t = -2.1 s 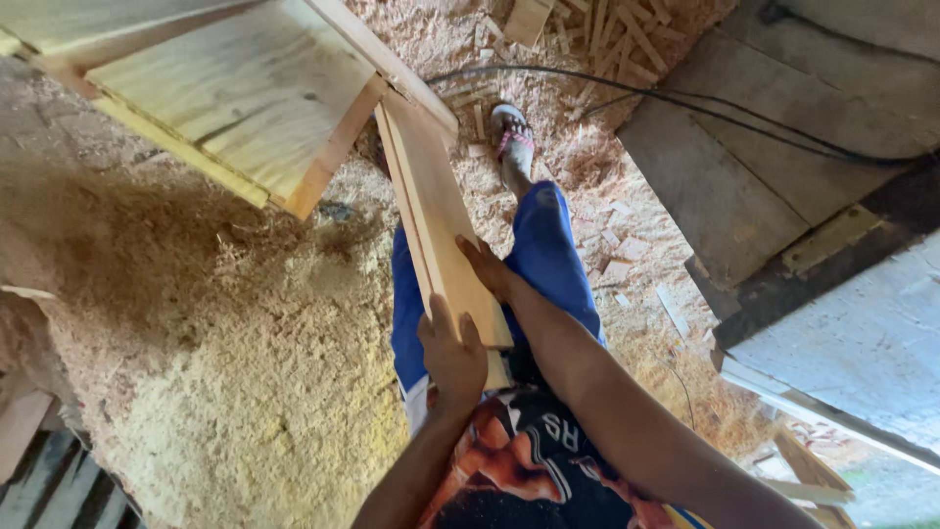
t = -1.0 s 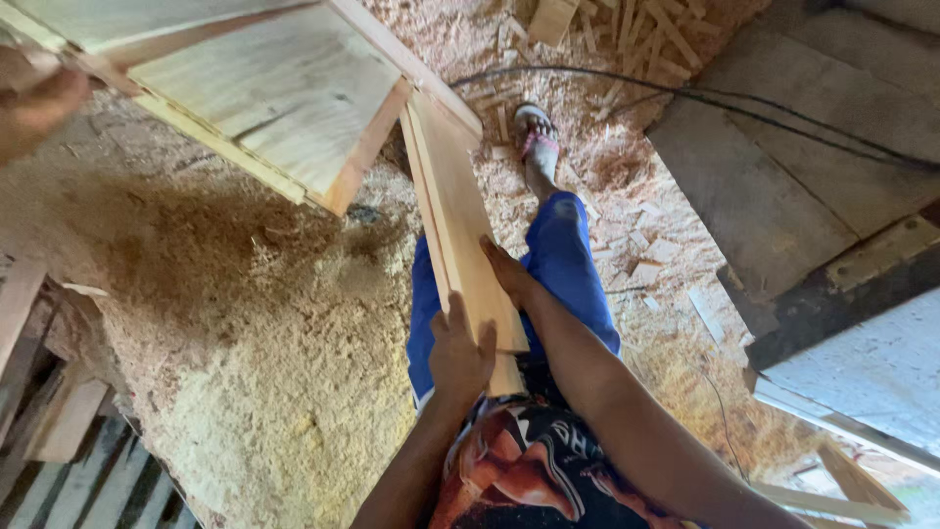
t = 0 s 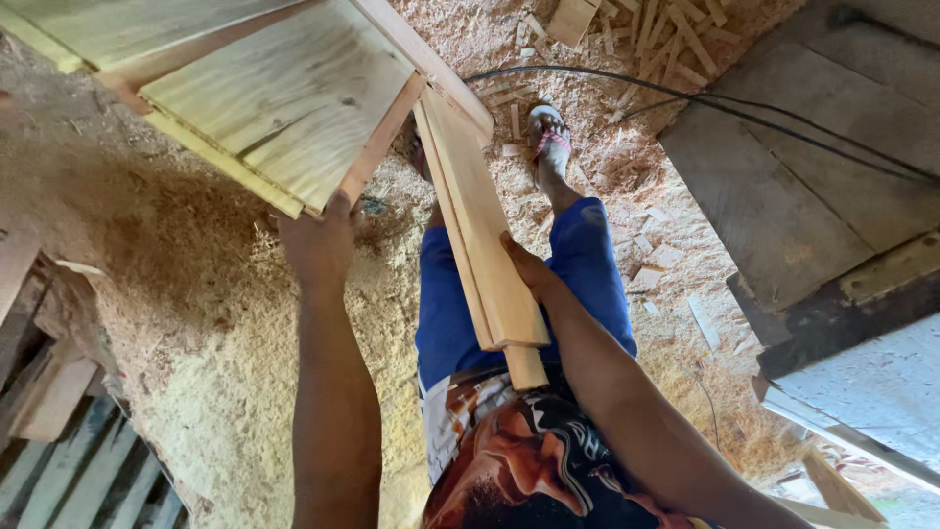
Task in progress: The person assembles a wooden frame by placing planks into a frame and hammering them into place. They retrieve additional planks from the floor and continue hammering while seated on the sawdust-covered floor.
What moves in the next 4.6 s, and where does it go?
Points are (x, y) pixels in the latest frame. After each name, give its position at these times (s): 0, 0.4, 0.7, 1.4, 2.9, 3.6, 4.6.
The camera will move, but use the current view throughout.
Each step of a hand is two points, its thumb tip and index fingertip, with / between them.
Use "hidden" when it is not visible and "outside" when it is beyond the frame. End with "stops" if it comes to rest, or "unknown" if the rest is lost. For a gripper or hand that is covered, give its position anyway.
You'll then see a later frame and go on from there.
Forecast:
grooved wooden plank with tenon: (479, 229) (473, 226) (461, 223) (444, 229) (472, 236) (464, 236) (449, 227)
wooden door frame with panels: (250, 81) (249, 61) (248, 77) (228, 32) (223, 30) (219, 29) (219, 21)
left hand: (339, 195)/(310, 183) (354, 184)/(331, 185) (350, 189)/(331, 189) (340, 198)/(306, 182) (344, 206)/(314, 178) (342, 201)/(310, 174) (344, 197)/(325, 188)
right hand: (499, 227)/(471, 243) (493, 225)/(461, 239) (477, 219)/(454, 230) (452, 208)/(433, 218) (482, 223)/(462, 238) (476, 224)/(455, 241) (456, 199)/(434, 221)

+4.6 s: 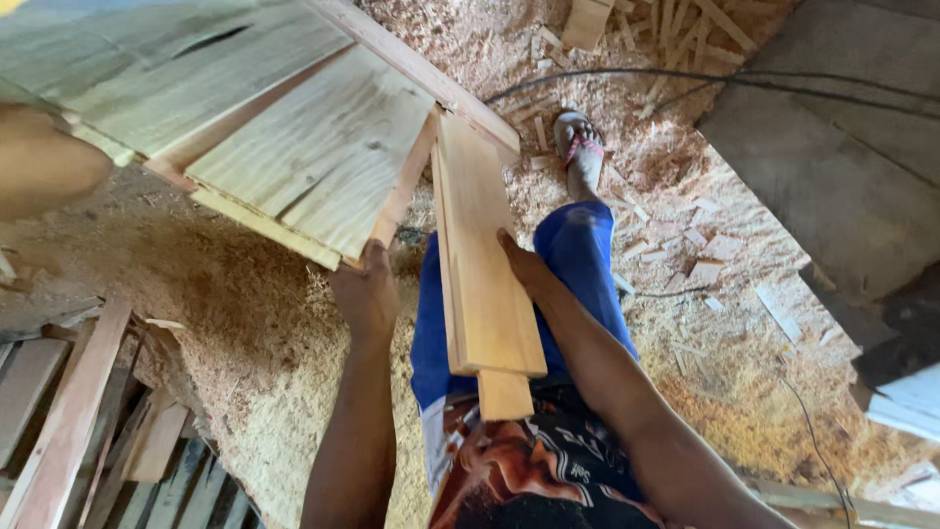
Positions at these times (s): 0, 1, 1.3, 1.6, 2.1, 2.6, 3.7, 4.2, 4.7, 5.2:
grooved wooden plank with tenon: (485, 256) (480, 248) (494, 229) (538, 234) (528, 218) (510, 202) (546, 256) (627, 267) (728, 221) (730, 220)
wooden door frame with panels: (247, 106) (224, 87) (252, 36) (298, 36) outside outside (374, 75) (316, 39) (353, 55) (374, 60)
left hand: (377, 245)/(360, 237) (386, 227)/(382, 230) (418, 183)/(384, 168) (441, 126)/(410, 120) (431, 105)/(407, 100) (447, 78)/(396, 78) (429, 120)/(418, 116) (409, 130)/(378, 110) (402, 115)/(354, 100) (433, 83)/(355, 74)
right hand: (488, 227)/(469, 251) (487, 210)/(473, 238) (490, 198)/(478, 229) (554, 216)/(540, 249) (522, 207)/(517, 245) (533, 199)/(516, 244) (602, 280)/(578, 290) (668, 308)/(653, 301) (779, 261)/(749, 251) (812, 243)/(773, 232)

